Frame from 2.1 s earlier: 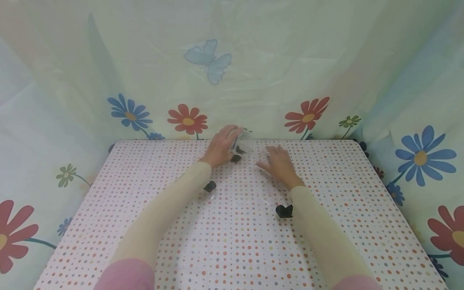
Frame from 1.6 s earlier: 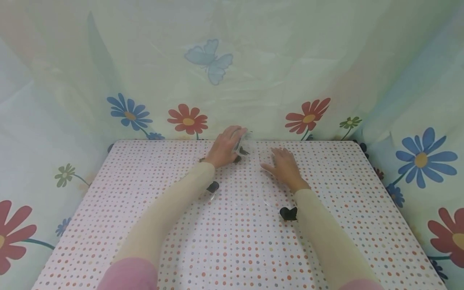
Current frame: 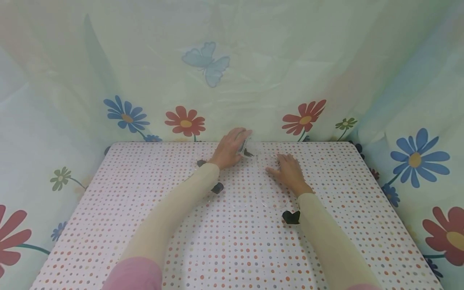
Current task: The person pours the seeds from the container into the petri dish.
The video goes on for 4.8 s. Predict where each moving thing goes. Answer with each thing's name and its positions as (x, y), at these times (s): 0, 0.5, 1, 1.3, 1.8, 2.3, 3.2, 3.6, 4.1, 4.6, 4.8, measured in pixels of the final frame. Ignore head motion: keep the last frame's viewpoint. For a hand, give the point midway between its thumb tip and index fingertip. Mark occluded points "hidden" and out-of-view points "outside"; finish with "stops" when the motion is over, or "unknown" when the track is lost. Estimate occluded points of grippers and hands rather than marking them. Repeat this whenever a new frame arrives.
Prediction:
clear plastic seed container: (246, 146) (248, 146) (251, 146) (252, 146) (256, 148) (259, 149) (262, 148) (264, 148) (266, 149) stops
left hand: (257, 142) (258, 142) (262, 142) (263, 143) (266, 144) (268, 144) (273, 145) (274, 145) (276, 145) (279, 148) (280, 149)

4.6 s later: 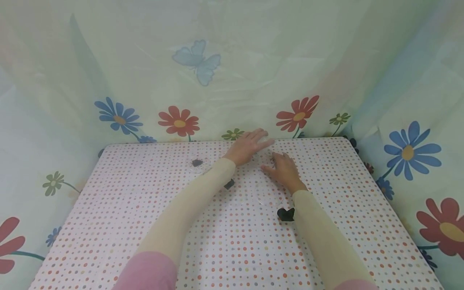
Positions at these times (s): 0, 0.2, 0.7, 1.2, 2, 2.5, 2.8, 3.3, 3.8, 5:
clear plastic seed container: (263, 147) (263, 147) (266, 147) (267, 147) (265, 145) (261, 143) (255, 144) (248, 144) (243, 145) (224, 145)
left hand: (274, 145) (275, 146) (278, 148) (280, 147) (278, 145) (272, 141) (266, 137) (262, 141) (257, 141) (234, 142)

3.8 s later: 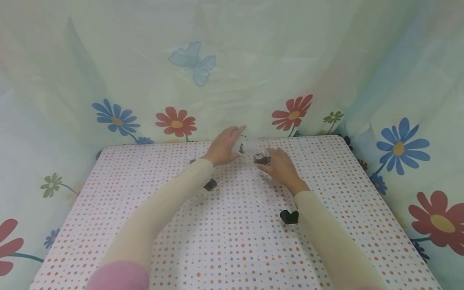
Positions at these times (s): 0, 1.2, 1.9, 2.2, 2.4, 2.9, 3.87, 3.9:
clear plastic seed container: (240, 144) (221, 145) (207, 147) (200, 148) (195, 148) (186, 148) (172, 151) (172, 151)
left hand: (253, 141) (231, 142) (216, 142) (210, 144) (206, 144) (197, 145) (180, 148) (179, 148)
right hand: (273, 158) (255, 155) (246, 155) (242, 156) (240, 157) (237, 157) (230, 159) (230, 159)

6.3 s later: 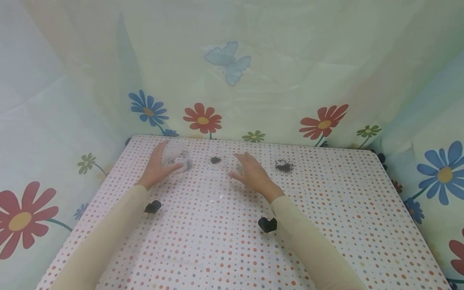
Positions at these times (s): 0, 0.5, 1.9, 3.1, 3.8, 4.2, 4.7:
clear petri dish lid: (215, 193) (215, 193) (215, 193) (215, 193) (214, 190) (214, 185) (214, 177)
left hand: (185, 152) (193, 155) (217, 173) (222, 186) (225, 187) (224, 183) (224, 177)

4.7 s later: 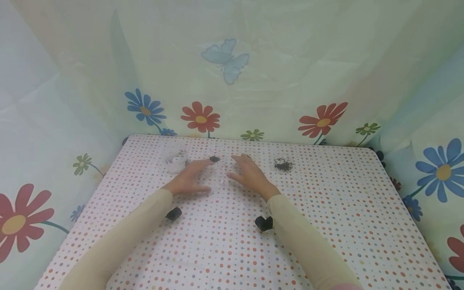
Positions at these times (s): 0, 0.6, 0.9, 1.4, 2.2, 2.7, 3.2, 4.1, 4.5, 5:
clear petri dish lid: (213, 176) (215, 169) (216, 165) (217, 162) (216, 159) stops
left hand: (222, 176) (225, 168) (226, 166) (228, 162) (228, 159) (228, 160) (231, 161) (231, 162) unknown

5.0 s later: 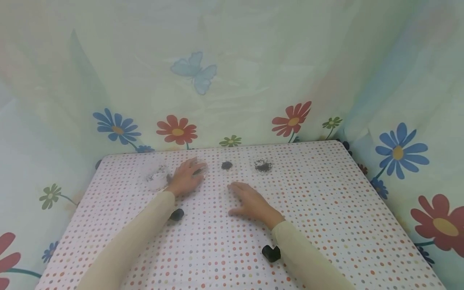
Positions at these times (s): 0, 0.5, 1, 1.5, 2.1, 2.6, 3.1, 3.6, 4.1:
clear petri dish lid: (233, 201) (233, 201) (233, 201) (233, 194) (234, 187) (233, 181) (232, 177) (232, 173) (231, 171)

